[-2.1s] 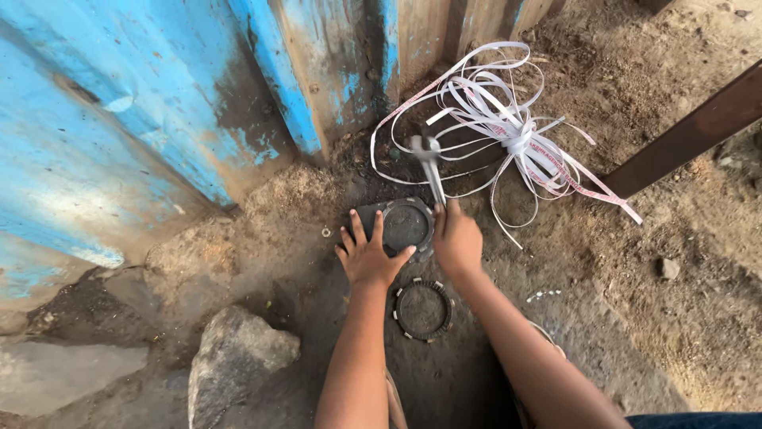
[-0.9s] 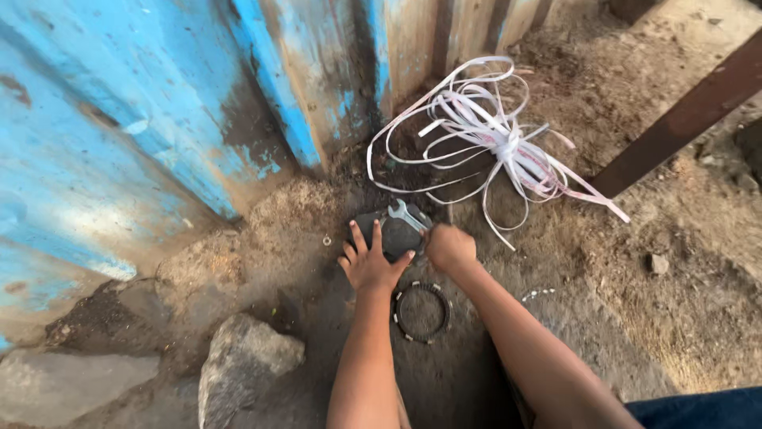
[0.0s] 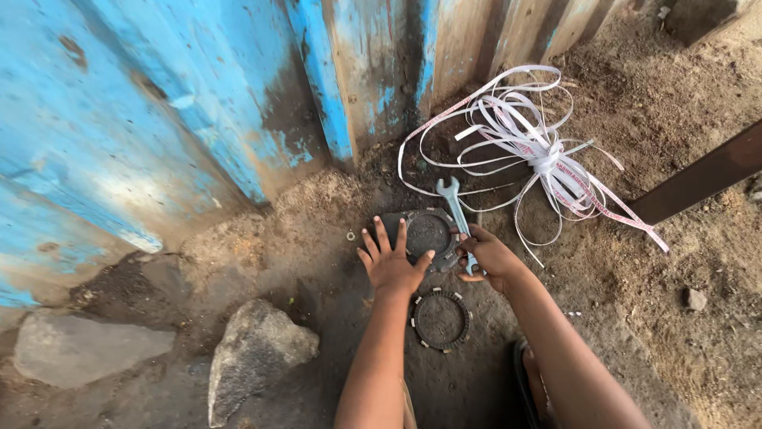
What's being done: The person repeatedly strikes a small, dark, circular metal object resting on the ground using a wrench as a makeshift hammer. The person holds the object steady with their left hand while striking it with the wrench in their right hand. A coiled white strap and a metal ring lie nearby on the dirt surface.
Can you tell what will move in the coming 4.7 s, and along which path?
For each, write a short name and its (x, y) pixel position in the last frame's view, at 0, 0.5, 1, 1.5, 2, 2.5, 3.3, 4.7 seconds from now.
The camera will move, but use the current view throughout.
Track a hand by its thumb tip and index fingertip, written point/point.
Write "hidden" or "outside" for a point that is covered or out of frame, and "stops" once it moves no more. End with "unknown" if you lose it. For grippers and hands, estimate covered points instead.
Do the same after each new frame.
silver open-end wrench: (460, 222) (443, 233) (464, 210) (440, 209) (435, 232) (459, 208) (461, 197) (444, 223)
right hand: (461, 242)/(454, 236) (452, 243)/(456, 257) (453, 240)/(456, 250) (448, 235)/(452, 248) (446, 237)/(452, 247) (455, 230)/(461, 242) (449, 236)/(453, 243) (448, 240)/(453, 249)

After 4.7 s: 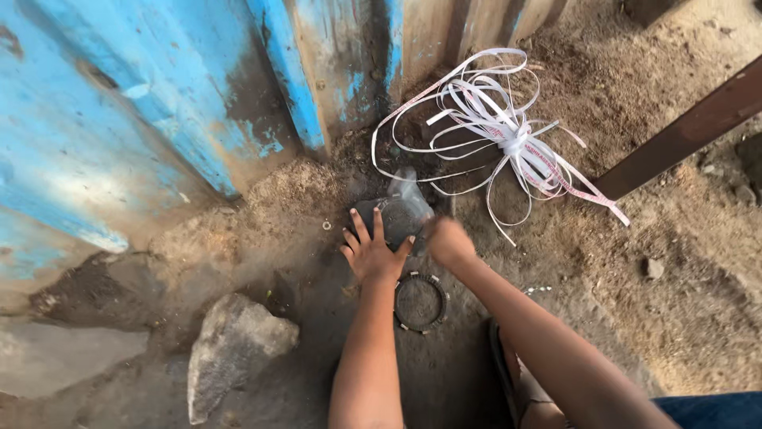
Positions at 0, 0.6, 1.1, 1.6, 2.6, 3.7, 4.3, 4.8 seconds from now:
silver open-end wrench: (419, 207) (409, 211) (408, 214) (414, 191) (412, 217) (423, 215) (415, 203) (409, 224)

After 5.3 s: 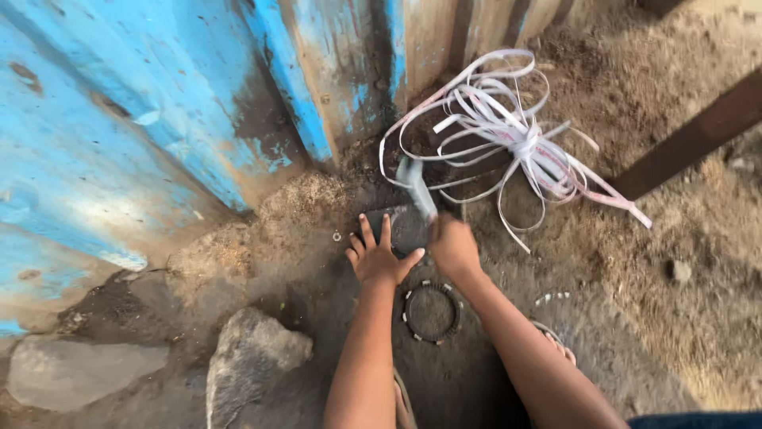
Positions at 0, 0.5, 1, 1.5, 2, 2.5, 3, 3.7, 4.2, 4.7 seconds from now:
silver open-end wrench: (424, 200) (423, 225) (431, 193) (417, 225) (437, 210) (459, 203) (433, 218) (427, 209) (446, 201) (425, 216)
right hand: (433, 229)/(438, 233) (442, 221)/(446, 229) (440, 216)/(443, 222) (430, 230)/(439, 238) (437, 229)/(439, 237) (450, 226)/(449, 234) (439, 234)/(443, 242) (431, 229)/(439, 239) stops

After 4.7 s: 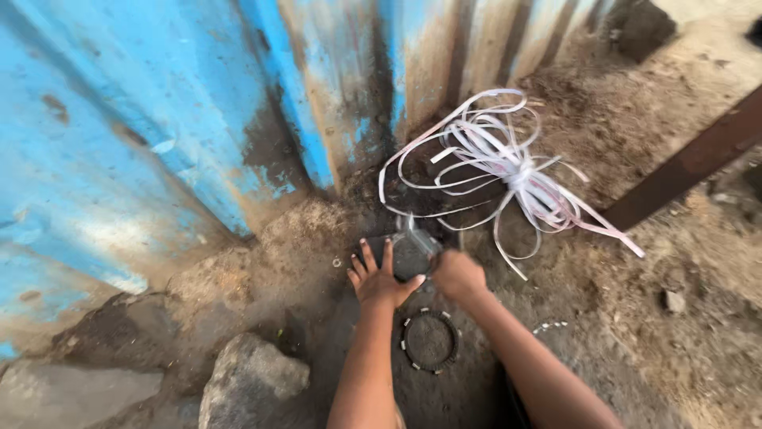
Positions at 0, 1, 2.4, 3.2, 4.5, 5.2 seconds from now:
silver open-end wrench: (423, 244) (416, 248) (435, 218) (436, 242) (413, 259) (420, 236)
right hand: (430, 257)/(441, 269) (422, 256)/(434, 269) (428, 263)/(429, 265) (436, 258)/(432, 257) (428, 283)/(432, 280) (429, 254)/(438, 265)

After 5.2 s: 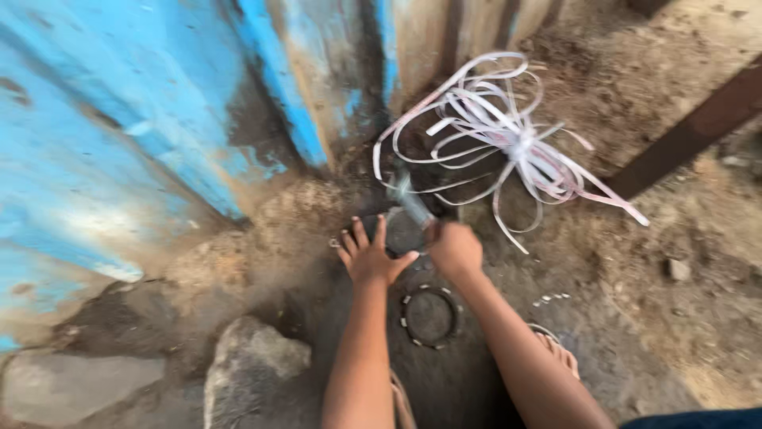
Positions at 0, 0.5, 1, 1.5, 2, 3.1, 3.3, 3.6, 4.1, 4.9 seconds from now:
silver open-end wrench: (418, 211) (419, 213) (432, 188) (420, 227) (418, 229) (424, 198) (420, 208) (424, 201) (448, 204) (435, 187)
right hand: (427, 229)/(437, 240) (432, 228)/(437, 237) (434, 230)/(439, 236) (433, 236)/(444, 241) (437, 221)/(448, 234) (428, 224)/(442, 234) (430, 228)/(442, 240) (433, 236)/(439, 241) (450, 219)/(456, 242) (430, 224)/(439, 238)

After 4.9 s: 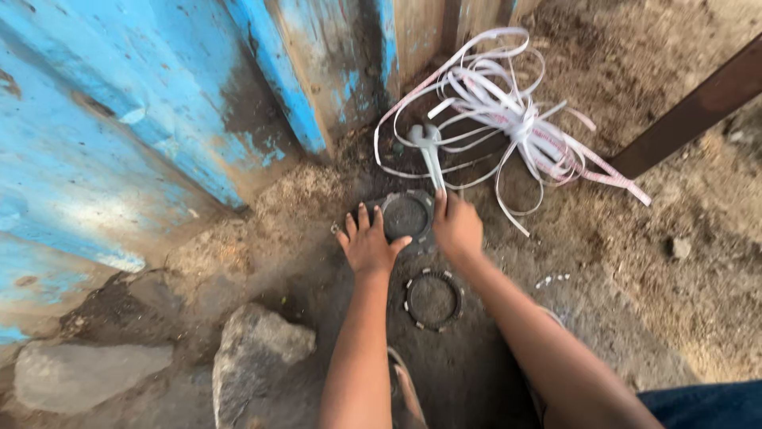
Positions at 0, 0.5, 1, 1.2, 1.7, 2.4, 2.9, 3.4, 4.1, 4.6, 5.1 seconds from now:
silver open-end wrench: (435, 169) (423, 174) (416, 206) (414, 213) (414, 217) (455, 210) (456, 214) (463, 214) (467, 216) (417, 215) (439, 164)
right hand: (431, 206)/(440, 220) (431, 200)/(443, 211) (424, 220)/(433, 229) (433, 216)/(440, 223) (435, 221)/(443, 230) (456, 226)/(453, 240) (456, 233)/(455, 245) (464, 229)/(461, 243) (468, 229)/(464, 242) (436, 221)/(441, 230) (435, 206)/(441, 218)

